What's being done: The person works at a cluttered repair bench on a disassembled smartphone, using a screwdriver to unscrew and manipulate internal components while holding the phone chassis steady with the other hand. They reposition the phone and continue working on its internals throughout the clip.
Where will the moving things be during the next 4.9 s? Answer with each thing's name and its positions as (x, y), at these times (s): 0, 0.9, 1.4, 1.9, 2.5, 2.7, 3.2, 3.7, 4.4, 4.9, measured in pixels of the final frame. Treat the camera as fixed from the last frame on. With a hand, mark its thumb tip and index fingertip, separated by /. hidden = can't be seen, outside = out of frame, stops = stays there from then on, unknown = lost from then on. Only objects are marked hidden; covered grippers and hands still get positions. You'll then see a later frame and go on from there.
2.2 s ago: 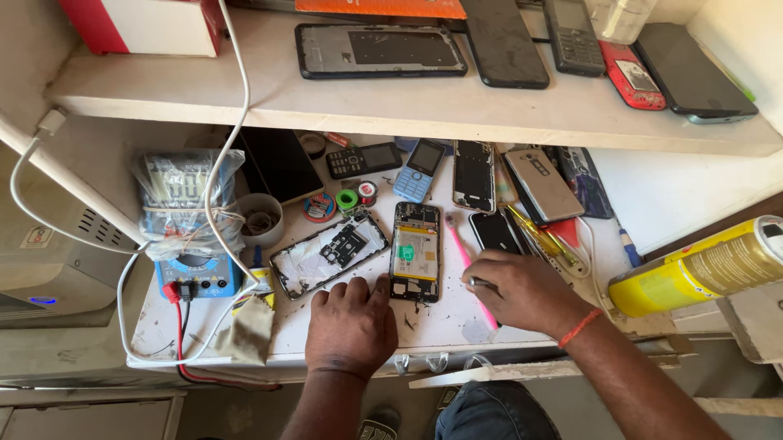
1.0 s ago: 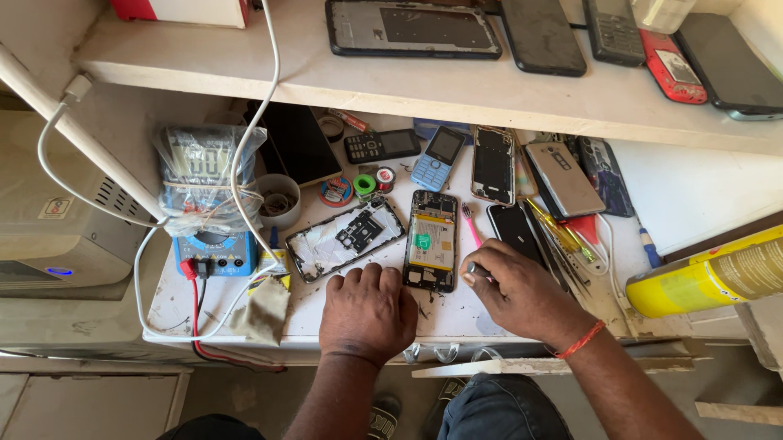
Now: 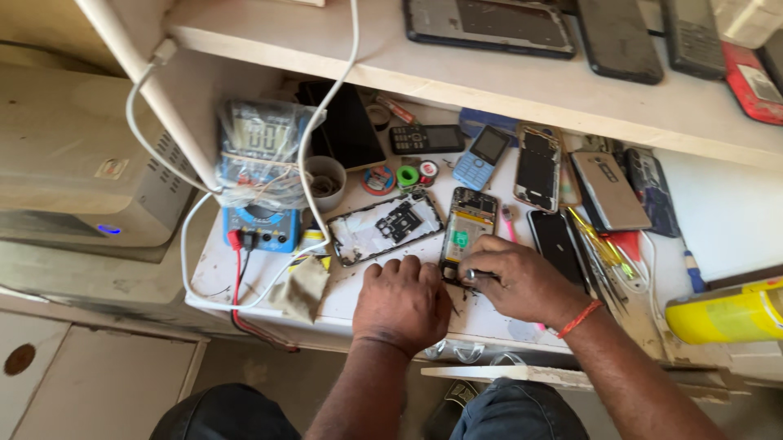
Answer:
silver precision screwdriver: (478, 274) (489, 290) (475, 302) (476, 297) (468, 292) (461, 290) (467, 291) (455, 291) (487, 275) (476, 275)
right hand: (474, 282)/(464, 274) (477, 297)/(473, 286) (472, 304)/(463, 294) (474, 301)/(460, 286) (467, 297)/(462, 286) (462, 297)/(461, 284) (466, 299)/(462, 285) (461, 298)/(452, 278) (478, 280)/(479, 271) (469, 281)/(466, 270)

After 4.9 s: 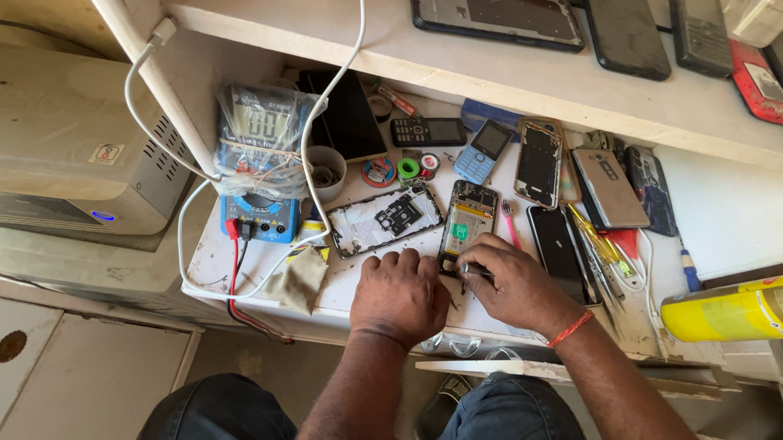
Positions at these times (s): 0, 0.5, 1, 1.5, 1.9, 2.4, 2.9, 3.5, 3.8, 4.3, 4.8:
right hand: (467, 276)/(464, 265) (470, 282)/(462, 269) (466, 275)/(464, 264) (464, 269)/(464, 258) (464, 272)/(462, 261) (466, 276)/(466, 265) (462, 270)/(475, 269) (465, 268)/(483, 274) (465, 269)/(475, 268) (464, 271)/(471, 265) (463, 268)/(467, 264)

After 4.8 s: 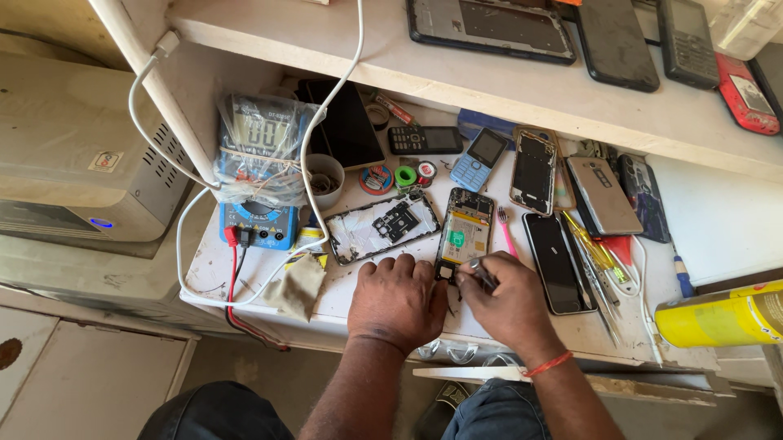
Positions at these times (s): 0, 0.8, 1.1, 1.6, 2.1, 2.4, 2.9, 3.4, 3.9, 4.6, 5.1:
silver precision screwdriver: (481, 271) (502, 270) (498, 271) (495, 272) (491, 272) (482, 268) (479, 263) (476, 264) (476, 264) (472, 260) (532, 243)
right hand: (460, 275)/(464, 270) (503, 266)/(528, 237) (494, 266)/(518, 238) (491, 267)/(512, 239) (483, 267)/(506, 237) (460, 268)/(479, 228) (464, 272)/(481, 253) (456, 275)/(472, 249) (458, 276)/(471, 242) (458, 272)/(468, 254) (526, 231)/(548, 195)

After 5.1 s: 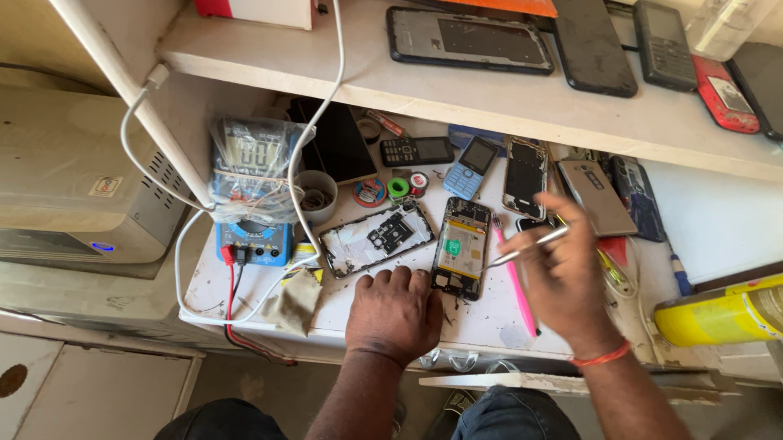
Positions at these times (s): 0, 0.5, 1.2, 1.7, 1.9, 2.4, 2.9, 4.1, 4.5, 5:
silver precision screwdriver: (526, 248) (518, 285) (514, 277) (509, 278) (509, 272) (490, 274) (498, 275) (512, 276) (508, 276) (505, 274)
right hand: (520, 237)/(539, 200) (508, 291)/(510, 283) (507, 286)/(505, 275) (506, 287)/(501, 276) (504, 279)/(508, 271) (484, 282)/(486, 268) (489, 281)/(493, 271) (493, 278)/(492, 269) stops

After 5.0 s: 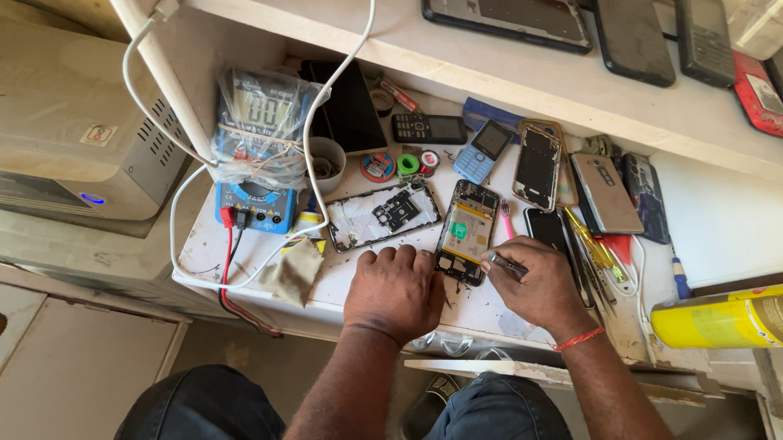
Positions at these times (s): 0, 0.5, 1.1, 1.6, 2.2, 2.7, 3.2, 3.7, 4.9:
silver precision screwdriver: (505, 263) (503, 262) (505, 261) (574, 221) (530, 256) (517, 254) stops
right hand: (487, 265)/(487, 257) (485, 265)/(485, 256) (485, 265)/(488, 259) (557, 227)/(548, 228) (531, 242)/(574, 210) (510, 243)/(537, 213) stops

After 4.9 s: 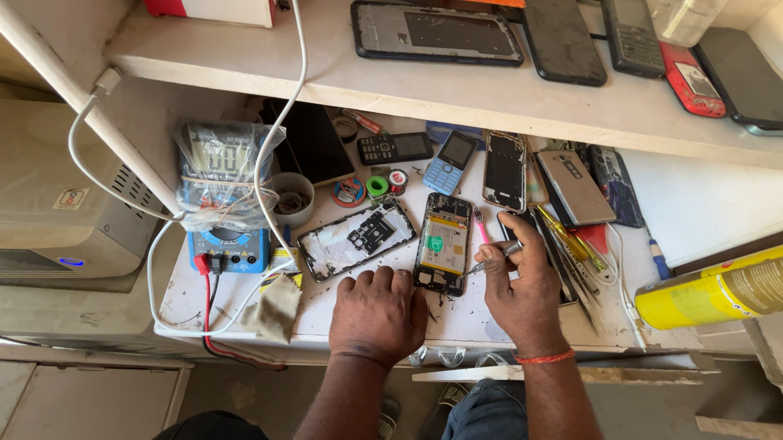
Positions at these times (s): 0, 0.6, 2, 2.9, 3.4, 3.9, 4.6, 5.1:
right hand: (484, 250)/(507, 215) (483, 254)/(495, 204) (504, 249)/(527, 212) (504, 247)/(528, 211) (500, 246)/(527, 206) (497, 245)/(525, 206) (493, 246)/(522, 208) (483, 251)/(511, 208)

